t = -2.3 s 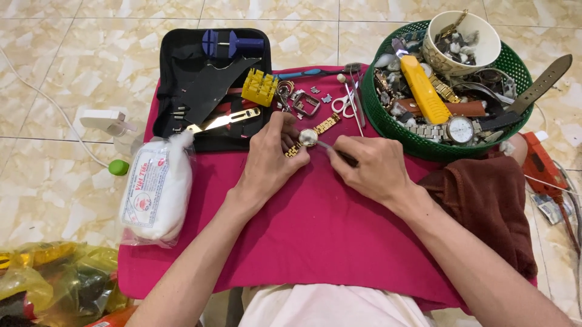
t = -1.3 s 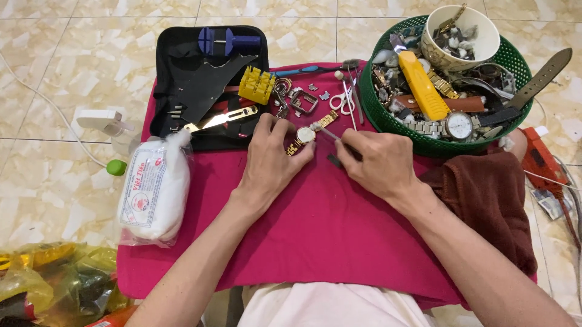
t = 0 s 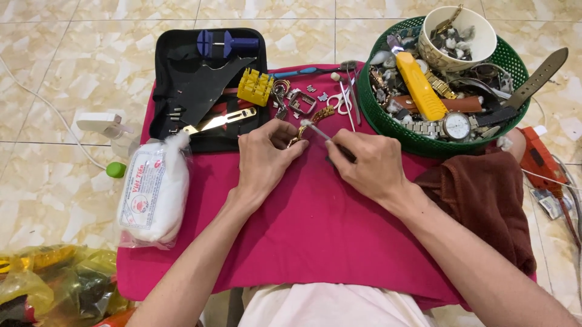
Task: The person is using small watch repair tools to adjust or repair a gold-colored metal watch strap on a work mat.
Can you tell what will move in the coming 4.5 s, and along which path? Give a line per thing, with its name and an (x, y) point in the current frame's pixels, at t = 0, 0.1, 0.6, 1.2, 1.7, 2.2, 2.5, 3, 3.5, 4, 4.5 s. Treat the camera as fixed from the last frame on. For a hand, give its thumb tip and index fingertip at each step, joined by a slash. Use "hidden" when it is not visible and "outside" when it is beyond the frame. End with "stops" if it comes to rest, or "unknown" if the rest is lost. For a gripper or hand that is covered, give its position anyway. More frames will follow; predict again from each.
gold watch with blue dial: (303, 130) (303, 130) (301, 131) (308, 141) (308, 135) (308, 137) (307, 135) (303, 128) (305, 125) (307, 130) (307, 130)
metal tweezers with cotton tip: (329, 140) (322, 148) (322, 147) (333, 145) (326, 151) (331, 145) (329, 144) (331, 136) (331, 134) (324, 149) (328, 148)
left hand: (303, 145)/(296, 134) (303, 144)/(298, 135) (299, 145)/(294, 135) (312, 156)/(301, 136) (309, 147)/(300, 131) (309, 149)/(298, 130) (308, 146)/(299, 130) (305, 143)/(300, 124) (307, 138)/(303, 133) (307, 142)/(304, 137) (307, 144)/(304, 138)
right hand: (332, 142)/(338, 149) (324, 150)/(331, 156) (325, 149)/(331, 154) (334, 145)/(342, 152) (326, 151)/(337, 160) (332, 146)/(342, 152) (331, 145)/(342, 153) (333, 140)/(338, 144) (334, 137)/(339, 141) (329, 149)/(334, 156) (329, 150)/(335, 156)

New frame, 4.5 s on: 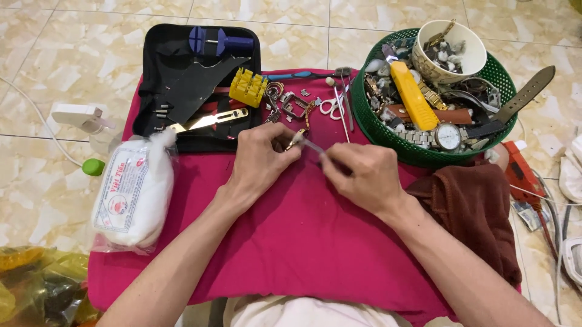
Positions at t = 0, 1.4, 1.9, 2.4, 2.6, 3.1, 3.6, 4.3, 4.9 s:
right hand: (323, 155)/(329, 161) (327, 144)/(331, 148) (331, 143)/(333, 151) (325, 151)/(328, 159) (323, 156)/(329, 164) (323, 154)/(328, 165) (330, 145)/(334, 152) (324, 155)/(326, 159) (322, 153)/(324, 159)

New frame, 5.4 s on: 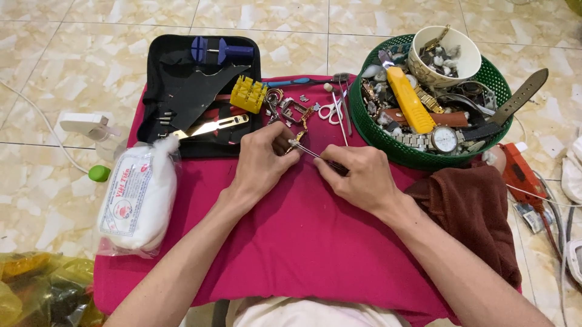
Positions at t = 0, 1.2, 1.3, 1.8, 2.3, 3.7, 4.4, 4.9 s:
gold watch with blue dial: (299, 136) (296, 137) (297, 137) (296, 137) (301, 136) (305, 139) (294, 136) (285, 131)
metal tweezers with cotton tip: (316, 156) (316, 156) (314, 159) (315, 154) (322, 150) (332, 143) (334, 143) (329, 145)
left hand: (298, 153)/(295, 144) (296, 154)/(286, 130) (295, 153)/(285, 132) (296, 153)/(283, 134) (301, 154)/(293, 133) (304, 146)/(308, 131) (299, 134)/(301, 128) (269, 117)/(291, 113)
right hand: (322, 157)/(325, 164) (320, 158)/(322, 164) (318, 160)/(321, 166) (319, 156)/(322, 163) (326, 152)/(328, 157) (337, 149)/(335, 139) (330, 150)/(331, 140) (325, 152)/(325, 140)

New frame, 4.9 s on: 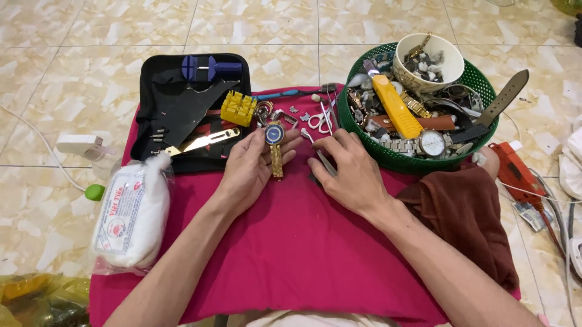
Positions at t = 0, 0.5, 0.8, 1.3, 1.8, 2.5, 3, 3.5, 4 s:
gold watch with blue dial: (275, 141) (274, 134) (271, 132) (276, 134) (285, 136) (289, 136) (283, 138) (285, 140) (287, 142)
metal tweezers with cotton tip: (319, 153) (314, 147) (314, 141) (304, 153) (309, 147) (312, 148) (307, 154) stops
left hand: (258, 128)/(280, 122) (274, 163)/(273, 112) (264, 169)/(270, 110) (272, 176)/(279, 113) (267, 177)/(289, 118) (269, 179)/(290, 117) (262, 176)/(290, 122) (261, 177)/(292, 128) (258, 176)/(291, 135)
right hand: (315, 160)/(315, 148) (321, 154)/(316, 141) (320, 150)/(314, 135) (316, 155)/(306, 154) (321, 148)/(311, 145) (323, 147)/(313, 147) (320, 153)/(311, 152) (321, 150)/(313, 152) (318, 153)/(309, 157)

